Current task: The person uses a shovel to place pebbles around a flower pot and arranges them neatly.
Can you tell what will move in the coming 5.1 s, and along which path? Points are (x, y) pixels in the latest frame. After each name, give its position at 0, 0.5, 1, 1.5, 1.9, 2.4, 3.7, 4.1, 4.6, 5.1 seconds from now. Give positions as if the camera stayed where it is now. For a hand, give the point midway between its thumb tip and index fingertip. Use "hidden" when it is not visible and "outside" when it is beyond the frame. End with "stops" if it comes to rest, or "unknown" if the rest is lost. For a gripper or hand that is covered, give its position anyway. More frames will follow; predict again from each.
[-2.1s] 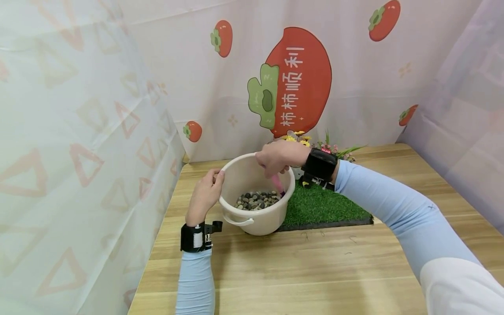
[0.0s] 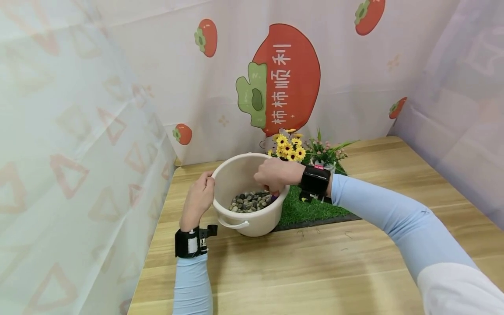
purple toy shovel with pink handle: (273, 195) (255, 199) (256, 200) (249, 200) (248, 200) (246, 199) (245, 184) (244, 182) (249, 177) (259, 168)
scoop of pebbles: hidden hidden hidden hidden (235, 204) (233, 204) (228, 184) (228, 182) (234, 175) (244, 165)
right hand: (268, 188) (255, 193) (261, 193) (255, 195) (254, 194) (250, 195) (254, 187) (251, 186) (257, 182) (268, 174)

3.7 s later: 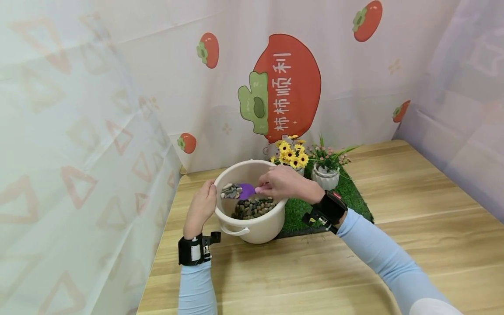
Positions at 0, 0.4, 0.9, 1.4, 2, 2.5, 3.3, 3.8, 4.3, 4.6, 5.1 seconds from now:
purple toy shovel with pink handle: (247, 191) (246, 189) (251, 183) (261, 174) (270, 168) (280, 162) (289, 159) (294, 162) (295, 174) (294, 180) (295, 186)
scoop of pebbles: (231, 191) (231, 189) (236, 181) (246, 172) (255, 166) (265, 159) (273, 157) (279, 160) (284, 170) hidden hidden
right hand: (256, 193) (254, 192) (259, 188) (270, 180) (281, 174) (289, 167) (298, 165) (303, 168) (302, 179) (302, 185) (301, 190)

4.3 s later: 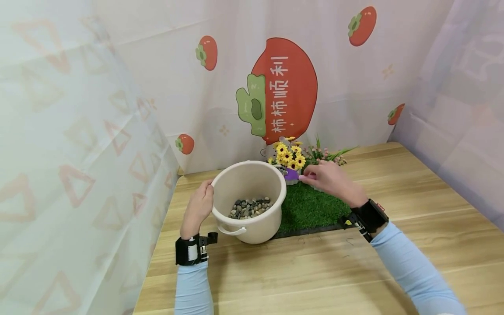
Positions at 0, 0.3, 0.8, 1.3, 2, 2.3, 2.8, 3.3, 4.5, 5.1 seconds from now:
purple toy shovel with pink handle: (292, 175) (291, 181) (292, 187) (294, 187) (297, 184) (301, 183) (305, 179) (304, 179) (303, 172) (303, 167)
right hand: (299, 180) (299, 186) (298, 191) (299, 190) (308, 188) (313, 188) (318, 183) (316, 182) (320, 173) (317, 169)

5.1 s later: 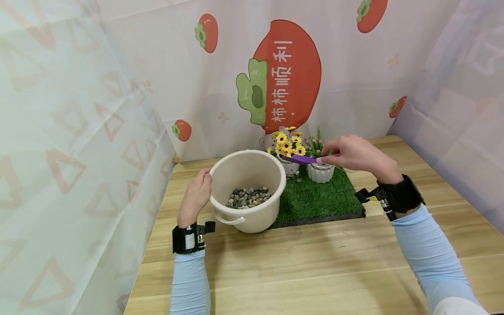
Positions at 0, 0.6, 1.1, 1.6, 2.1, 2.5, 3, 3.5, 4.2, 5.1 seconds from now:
purple toy shovel with pink handle: (304, 159) (301, 155) (295, 155) (290, 154) (279, 162) (270, 165) (267, 165) (265, 172) (265, 173) (261, 173)
right hand: (319, 161) (317, 159) (312, 160) (306, 158) (293, 163) (286, 165) (285, 165) (279, 172) (278, 169) (267, 165)

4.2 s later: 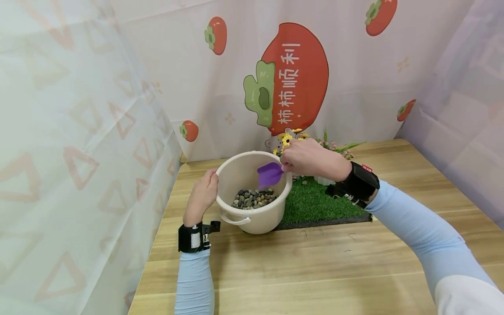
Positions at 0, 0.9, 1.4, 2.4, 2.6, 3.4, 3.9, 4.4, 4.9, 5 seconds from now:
purple toy shovel with pink handle: (272, 174) (267, 174) (264, 174) (261, 181) (260, 184) (259, 188) (258, 193) stops
right hand: (284, 170) (273, 167) (269, 169) (265, 175) (265, 178) (264, 179) (264, 186) (260, 189) stops

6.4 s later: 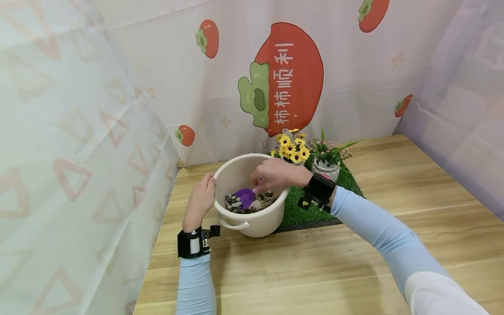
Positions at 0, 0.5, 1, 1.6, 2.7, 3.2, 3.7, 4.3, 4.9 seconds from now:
purple toy shovel with pink handle: (247, 197) (244, 188) (245, 185) (251, 176) (273, 161) (285, 155) (294, 156) (303, 155) (308, 163)
scoop of pebbles: (233, 201) (229, 192) (229, 187) (237, 178) (260, 161) (271, 155) (280, 156) (289, 154) (293, 160)
right hand: (252, 191) (252, 187) (256, 184) (264, 176) (289, 163) (302, 158) (310, 158) (319, 158) (323, 168)

